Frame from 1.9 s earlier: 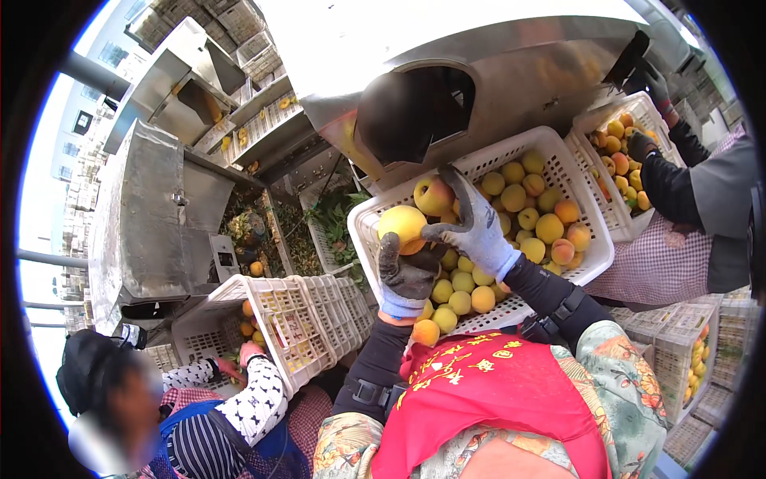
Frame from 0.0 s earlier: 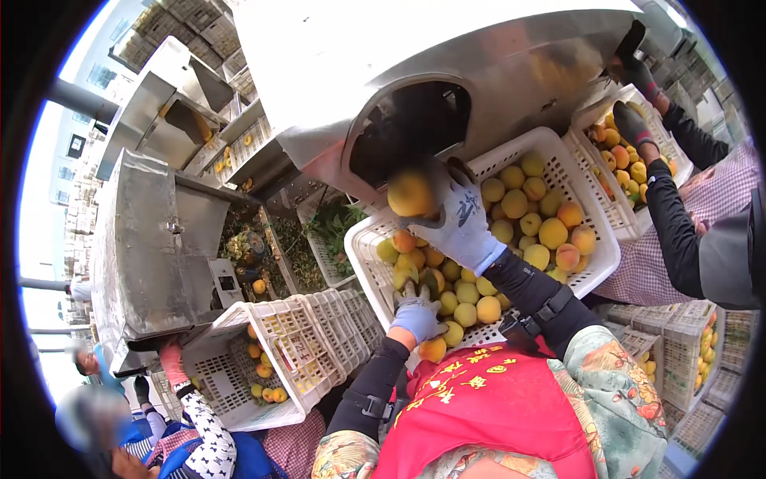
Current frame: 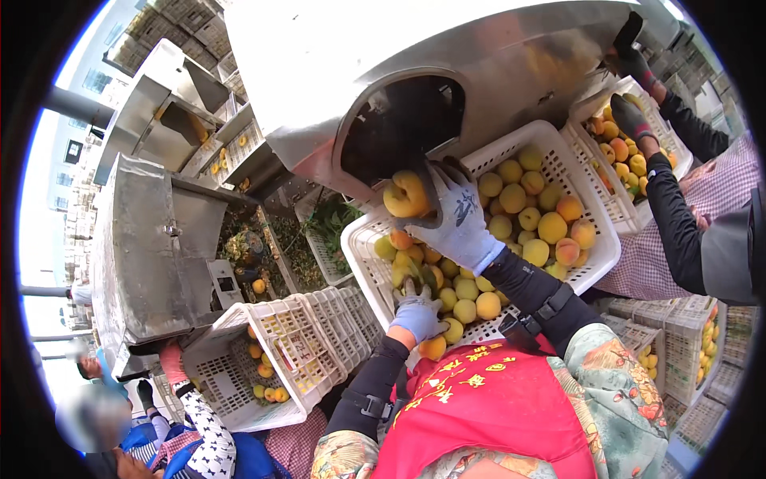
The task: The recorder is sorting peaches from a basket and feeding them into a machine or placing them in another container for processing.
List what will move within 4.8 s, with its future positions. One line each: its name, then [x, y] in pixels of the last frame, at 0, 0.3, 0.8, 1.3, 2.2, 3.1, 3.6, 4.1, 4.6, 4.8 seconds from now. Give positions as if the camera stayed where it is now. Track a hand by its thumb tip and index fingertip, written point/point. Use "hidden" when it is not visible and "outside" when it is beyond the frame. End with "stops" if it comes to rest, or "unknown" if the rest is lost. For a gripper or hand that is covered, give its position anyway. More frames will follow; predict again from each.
yellow peach: [407, 194] [413, 207] [375, 126] hidden hidden hidden hidden hidden hidden hidden
yellow peach: hidden hidden hidden [381, 248] [382, 231] [399, 215] [404, 195] [395, 165] hidden hidden
yellow-green peach: hidden hidden hidden [407, 281] [407, 264] [411, 266] [418, 250] [409, 248] [388, 229] [400, 208]
left hand: [446, 327]/[437, 300] [417, 334]/[434, 314] [418, 334]/[431, 307] [355, 259]/[400, 235] [363, 247]/[395, 219] [364, 222]/[405, 202] [407, 211]/[367, 186] [401, 230]/[375, 199] [367, 238]/[370, 204] [405, 228]/[391, 194]
right hand: [405, 224]/[423, 162] [408, 237]/[425, 170] [371, 142]/[387, 91] [446, 232]/[436, 213] [411, 190]/[413, 129] [415, 240]/[400, 174] [400, 229]/[413, 153] [389, 183]/[412, 132] [389, 255]/[400, 197] [402, 235]/[406, 174]

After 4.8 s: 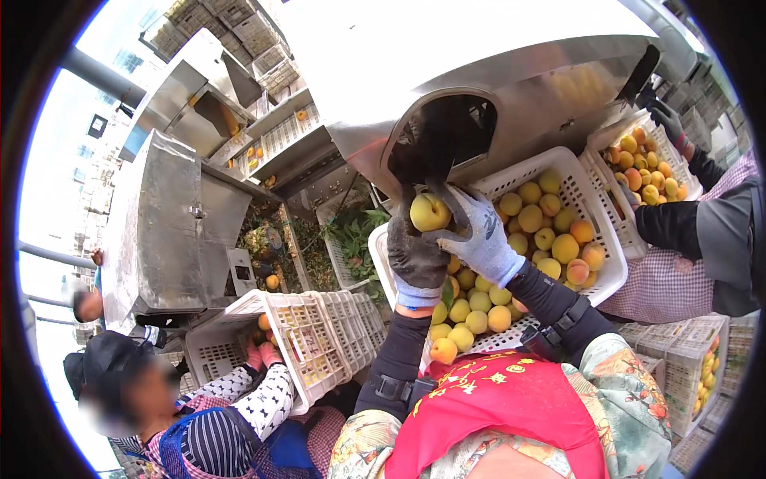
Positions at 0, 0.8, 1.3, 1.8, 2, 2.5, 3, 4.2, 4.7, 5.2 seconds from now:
orange-pink peach: hidden hidden [435, 234] [422, 236] [423, 235] [401, 233] [409, 238] hidden hidden hidden
yellow peach: hidden hidden hidden hidden hidden [445, 217] [423, 156] hidden hidden hidden
left hand: [432, 231]/[421, 199] [445, 248]/[411, 238] [443, 237]/[425, 236] [430, 240]/[432, 233] [429, 242]/[434, 230] [393, 250]/[400, 213] [412, 254]/[416, 226] [444, 272]/[433, 247] [439, 275]/[441, 258] [450, 278]/[449, 257]
right hand: [429, 237]/[438, 181] [463, 257]/[466, 242] [461, 235]/[461, 227] [449, 233]/[449, 227] [453, 244]/[459, 221] [446, 244]/[458, 183] [433, 175]/[439, 134] [428, 160]/[438, 118] [452, 264]/[443, 245] [478, 268]/[465, 258]

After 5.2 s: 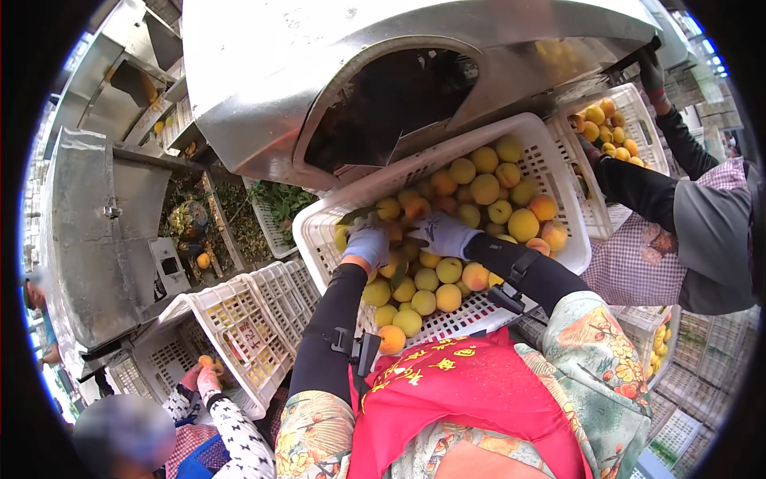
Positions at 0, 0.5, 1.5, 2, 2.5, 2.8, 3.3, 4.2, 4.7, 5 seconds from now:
yellow peach: hidden [462, 202] [388, 187] [358, 98] hidden hidden hidden hidden hidden hidden
yellow peach: hidden [415, 243] [368, 235] [373, 227] [379, 186] [368, 143] hidden hidden hidden hidden
orange-red peach: hidden hidden hidden hidden hidden hidden [403, 213] [400, 195] [358, 127] hidden
yellow-orange peach: hidden hidden hidden hidden hidden hidden [388, 232] [346, 210] [353, 222] [345, 214]
left hand: [391, 253]/[390, 228] [397, 236]/[407, 215] [368, 233]/[357, 198] [345, 224]/[357, 192] [339, 200]/[349, 180] [404, 276]/[400, 242] [408, 272]/[402, 245] [306, 228]/[354, 185] [323, 228]/[342, 203] [310, 214]/[328, 197]
right hand: [422, 239]/[407, 227] [458, 207]/[461, 174] [378, 220]/[409, 143] [349, 121]/[378, 62] [369, 223]/[395, 143] [360, 171]/[395, 107] [424, 220]/[420, 192] [406, 228]/[414, 152] [364, 143]/[375, 88] [362, 194]/[369, 137]

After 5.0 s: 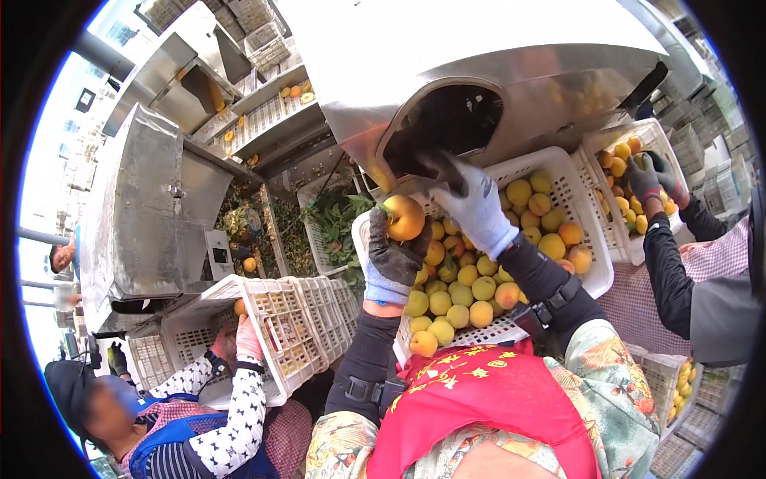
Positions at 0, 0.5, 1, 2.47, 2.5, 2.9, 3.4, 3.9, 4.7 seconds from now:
yellow-orange peach: [402, 218] [427, 203] [414, 105] hidden hidden hidden hidden hidden hidden
yellow-orange peach: hidden hidden hidden [410, 231] [409, 232] [415, 210] [422, 164] hidden hidden
left hand: [374, 212]/[388, 203] [395, 204]/[422, 189] [440, 254]/[424, 236] [405, 240]/[409, 217] [403, 241]/[406, 216] [392, 212]/[416, 200] [428, 245]/[424, 235] [461, 331]/[472, 307] [444, 272]/[445, 247]
right hand: [421, 193]/[429, 152] [422, 234]/[439, 163] [416, 133]/[425, 87] [433, 181]/[432, 134] [431, 180]/[431, 133] [429, 192]/[441, 125] [421, 190]/[440, 134] [479, 266]/[464, 240] [477, 267]/[458, 226]

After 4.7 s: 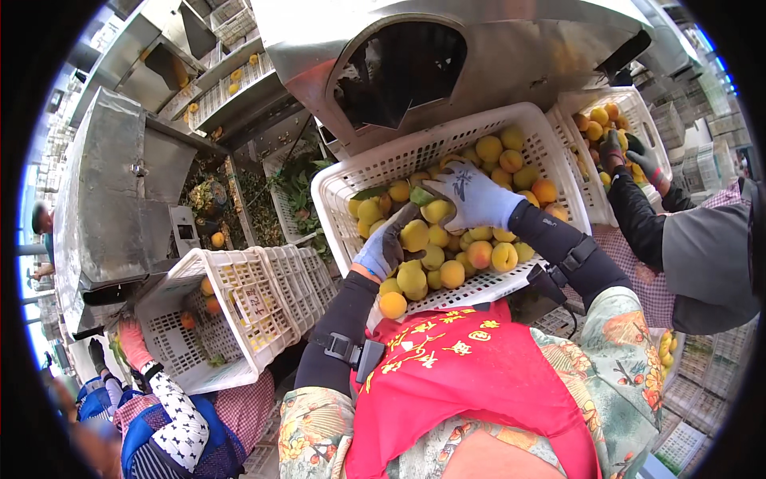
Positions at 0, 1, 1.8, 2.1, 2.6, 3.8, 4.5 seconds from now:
yellow-green peach: [414, 235] [393, 170] [388, 114] hidden hidden hidden hidden
yellow-green peach: hidden hidden hidden hidden [447, 188] [394, 109] hidden
yellow peach: hidden hidden hidden hidden [418, 224] [359, 188] [387, 168]
left hand: [412, 229]/[413, 205] [373, 173]/[392, 158] [422, 238]/[409, 216] [421, 293]/[427, 256] [405, 206]/[424, 214] [328, 184]/[366, 168] [358, 182]/[380, 154]
right hand: [447, 224]/[426, 182] [382, 89]/[402, 40] [380, 137]/[403, 87] [394, 98]/[402, 57] [449, 202]/[445, 172] [389, 132]/[417, 83] [383, 201]/[400, 135]

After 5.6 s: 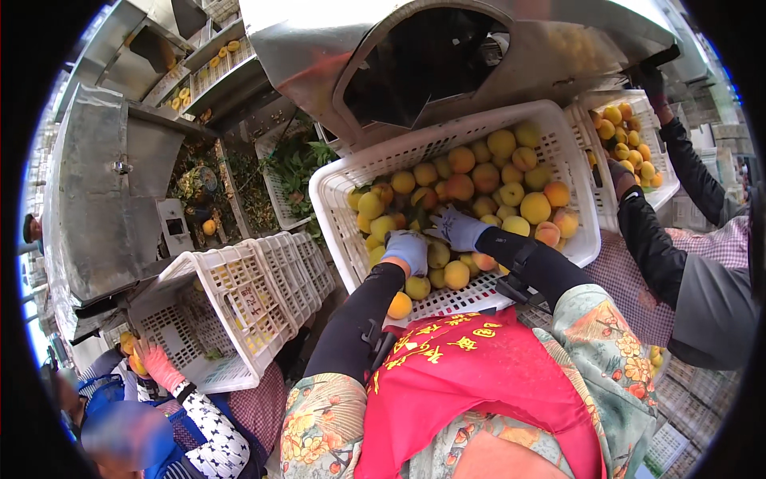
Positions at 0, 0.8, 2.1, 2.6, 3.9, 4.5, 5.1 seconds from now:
yellow peach: hidden [361, 181] [393, 119] hidden hidden hidden hidden
yellow peach: hidden hidden hidden hidden [349, 183] [374, 181] [379, 50]
left hand: [423, 268]/[416, 244] [324, 181]/[366, 165] [386, 204]/[386, 188] [389, 232]/[381, 217] [322, 185]/[346, 165] [351, 157]/[366, 154] [395, 243]/[387, 230]
right hand: [447, 239]/[427, 228] [403, 199]/[425, 123] [391, 148]/[422, 90] [414, 170]/[409, 139] [384, 146]/[426, 87] [372, 214]/[375, 138] [366, 75]/[405, 21]

